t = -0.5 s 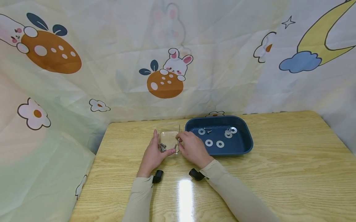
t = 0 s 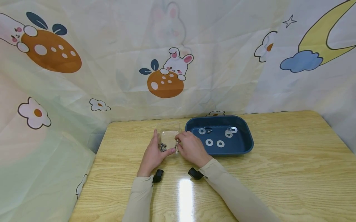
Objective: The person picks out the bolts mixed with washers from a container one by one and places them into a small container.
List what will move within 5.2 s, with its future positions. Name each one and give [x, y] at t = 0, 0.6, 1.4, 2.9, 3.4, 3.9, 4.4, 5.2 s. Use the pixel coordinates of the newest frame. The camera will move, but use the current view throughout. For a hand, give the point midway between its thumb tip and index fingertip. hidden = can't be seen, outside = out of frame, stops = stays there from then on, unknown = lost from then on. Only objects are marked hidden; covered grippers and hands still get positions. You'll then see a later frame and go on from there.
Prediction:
small metal bolt: [177, 142] [167, 146] hidden hidden hidden hidden hidden hidden
right hand: [177, 143] [177, 143] [188, 137] [205, 133] [207, 133] [208, 134] [211, 135] [211, 137]

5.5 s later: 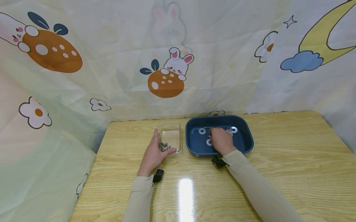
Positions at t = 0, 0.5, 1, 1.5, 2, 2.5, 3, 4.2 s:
small metal bolt: [210, 133] [209, 134] [207, 133] [206, 133] [202, 133] [197, 134] [192, 136] [182, 139]
right hand: [211, 136] [210, 135] [208, 133] [206, 133] [202, 134] [197, 135] [192, 136] [181, 139]

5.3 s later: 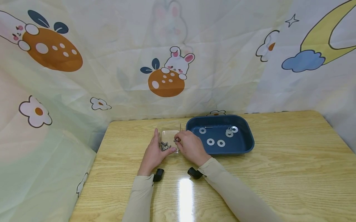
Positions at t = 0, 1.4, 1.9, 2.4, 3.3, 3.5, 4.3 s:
right hand: [176, 142] [183, 138] [189, 136] [196, 132] [203, 131] stops

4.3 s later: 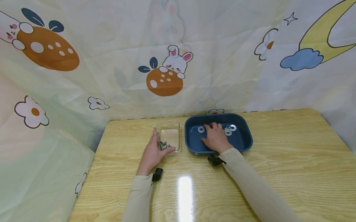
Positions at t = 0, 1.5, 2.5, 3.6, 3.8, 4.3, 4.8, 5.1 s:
small metal bolt: hidden [205, 132] [202, 130] [195, 132] [193, 132] [186, 133] [181, 135] [179, 136]
right hand: [204, 131] [206, 132] [203, 130] [194, 132] [192, 133] [186, 134] [181, 136] [178, 137]

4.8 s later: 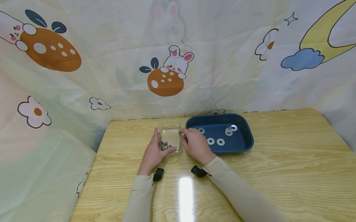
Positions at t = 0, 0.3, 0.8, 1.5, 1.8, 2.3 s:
small metal bolt: [182, 135] [179, 136] [178, 136] [176, 138] [172, 145] [172, 145]

